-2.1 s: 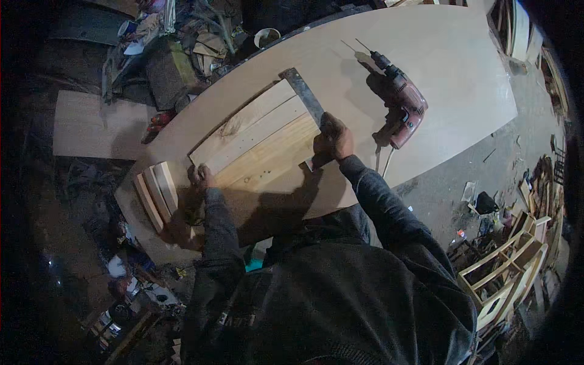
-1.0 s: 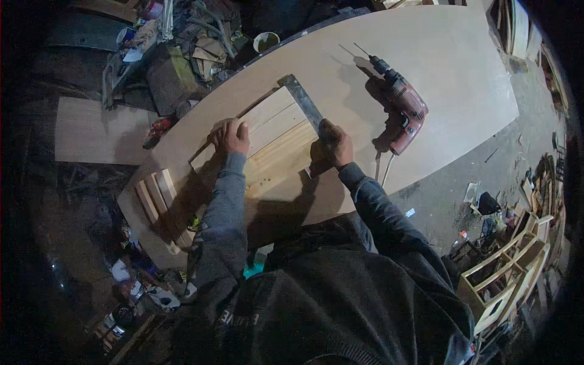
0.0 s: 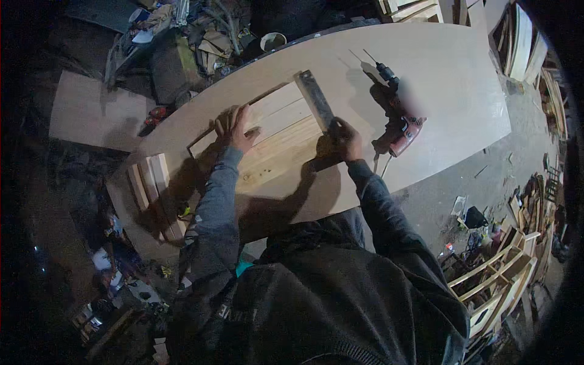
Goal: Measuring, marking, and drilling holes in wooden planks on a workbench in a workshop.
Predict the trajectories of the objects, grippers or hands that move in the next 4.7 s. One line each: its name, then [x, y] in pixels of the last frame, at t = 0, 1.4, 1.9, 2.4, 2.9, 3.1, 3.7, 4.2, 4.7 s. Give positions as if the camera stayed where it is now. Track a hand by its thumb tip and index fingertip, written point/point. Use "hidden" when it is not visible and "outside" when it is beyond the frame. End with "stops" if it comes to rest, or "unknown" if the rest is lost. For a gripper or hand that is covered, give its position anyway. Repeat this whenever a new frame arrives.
metal try square: [321, 111] [279, 146] [280, 143] [278, 142] stops
left hand: [260, 129]/[247, 106] [266, 121]/[247, 106] [268, 125]/[256, 107] [268, 127]/[255, 107] [266, 128]/[255, 107] [268, 128]/[255, 107] [267, 128]/[254, 107] [274, 135]/[255, 107] [275, 136]/[255, 107]
right hand: [338, 133]/[338, 119] [294, 174]/[294, 170] [295, 176]/[295, 172] [293, 177]/[293, 173] [292, 178]/[293, 173] [292, 177]/[294, 172] [292, 177]/[294, 172] [291, 176]/[293, 173] [320, 161]/[321, 157]

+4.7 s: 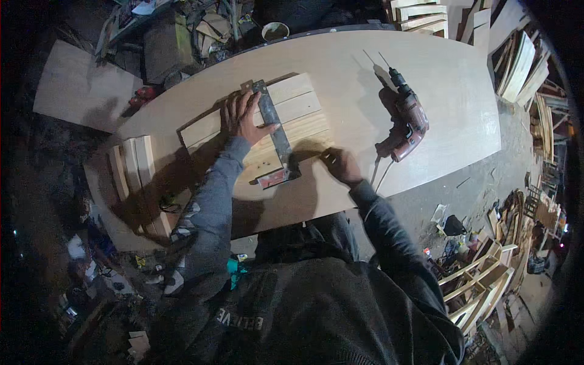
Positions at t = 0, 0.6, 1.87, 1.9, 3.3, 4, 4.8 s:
pencil: hidden hidden [282, 118] [283, 118] [304, 172] [280, 105] hidden
left hand: [277, 128]/[260, 94] [274, 127]/[258, 94] [279, 125]/[262, 95] [279, 125]/[261, 94] [278, 127]/[259, 96] [275, 124]/[259, 95] [297, 176]/[290, 158]
right hand: [321, 158]/[322, 154] [376, 99]/[380, 95] [297, 130]/[291, 125] [297, 130]/[291, 124] [316, 184]/[309, 176] [296, 119]/[288, 110] [501, 149]/[502, 123]

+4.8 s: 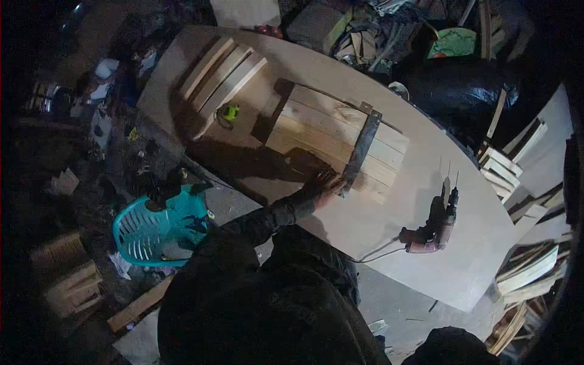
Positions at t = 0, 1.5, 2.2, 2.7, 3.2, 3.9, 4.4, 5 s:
metal try square: [360, 155] [231, 101] stops
yellowish wooden plank: [324, 164] [324, 179] [324, 182] [324, 182] [324, 182] [324, 182] [322, 182] [338, 194]
yellowish wooden plank: [332, 146] [332, 146] [335, 160] [328, 173] [328, 173] [328, 173] [325, 171] [338, 174]
pale wooden plank: [341, 129] [341, 129] [341, 129] [343, 138] stops
pale wooden plank with dark knot: [350, 113] [350, 113] [350, 113] [350, 113] [350, 119] [337, 136] [347, 127] [347, 127]
left hand: [335, 197]/[344, 181] [267, 145]/[264, 138] [274, 137]/[267, 126] [278, 117]/[278, 112] [290, 101]/[286, 98] [286, 110]/[288, 103] [260, 153]/[260, 148] [313, 187]/[332, 177]
right hand: [496, 277]/[506, 264] [388, 195]/[391, 192] [392, 182]/[397, 183] [399, 167]/[400, 164] [405, 153]/[405, 151] [390, 155]/[392, 149] [376, 202]/[386, 197] [416, 226]/[418, 245]

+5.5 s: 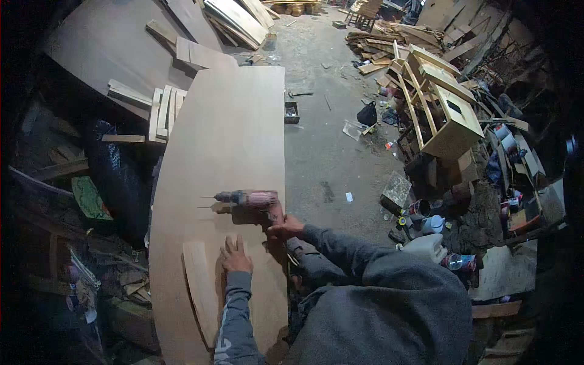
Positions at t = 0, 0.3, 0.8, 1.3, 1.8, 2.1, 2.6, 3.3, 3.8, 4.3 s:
red electric drill: [258, 200] [264, 206] [284, 195] [383, 173] [342, 183] [313, 189] [308, 195] [313, 184] [302, 189] [303, 195]
yellowish wooden plank: [240, 274] [242, 268] [244, 260] [279, 240] [267, 237] stops
yellowish wooden plank: [229, 274] [229, 271] [229, 265] [268, 239] stops
left hand: [248, 258]/[238, 240] [246, 253]/[235, 241] [247, 271]/[223, 256] [281, 249]/[262, 236] [280, 252]/[273, 227] [282, 251]/[275, 226] [279, 250]/[276, 227] stops
right hand: [268, 226]/[273, 220] [274, 212]/[265, 222] [294, 202]/[286, 207] [401, 184]/[395, 187] [395, 209]/[378, 194] [369, 221]/[351, 197] [362, 232]/[347, 203] [359, 215]/[345, 192] [353, 220]/[334, 194] [344, 220]/[332, 203]

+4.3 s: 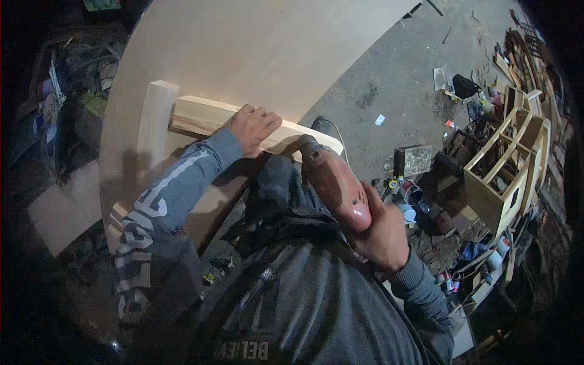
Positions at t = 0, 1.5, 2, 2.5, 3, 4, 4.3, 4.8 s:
red electric drill: [335, 187] [361, 208] [344, 193] [330, 173] [366, 228] [365, 211] [362, 213] [360, 213]
yellowish wooden plank: [255, 136] [254, 133] [255, 138] [253, 133] [251, 126] [265, 118] stops
yellowish wooden plank: [260, 123] [258, 120] [260, 125] [258, 120] [256, 113] [269, 107] stops
left hand: [258, 145]/[277, 120] [263, 150]/[276, 117] [264, 147]/[281, 123] [262, 142]/[275, 121] [263, 139]/[277, 109] [279, 131]/[281, 96] stops
right hand: [348, 225]/[359, 186] [372, 252]/[383, 204] [355, 239]/[371, 188] [341, 215]/[352, 189] [372, 273]/[384, 242] [385, 249]/[390, 233] [382, 250]/[388, 232] [381, 249]/[385, 233]

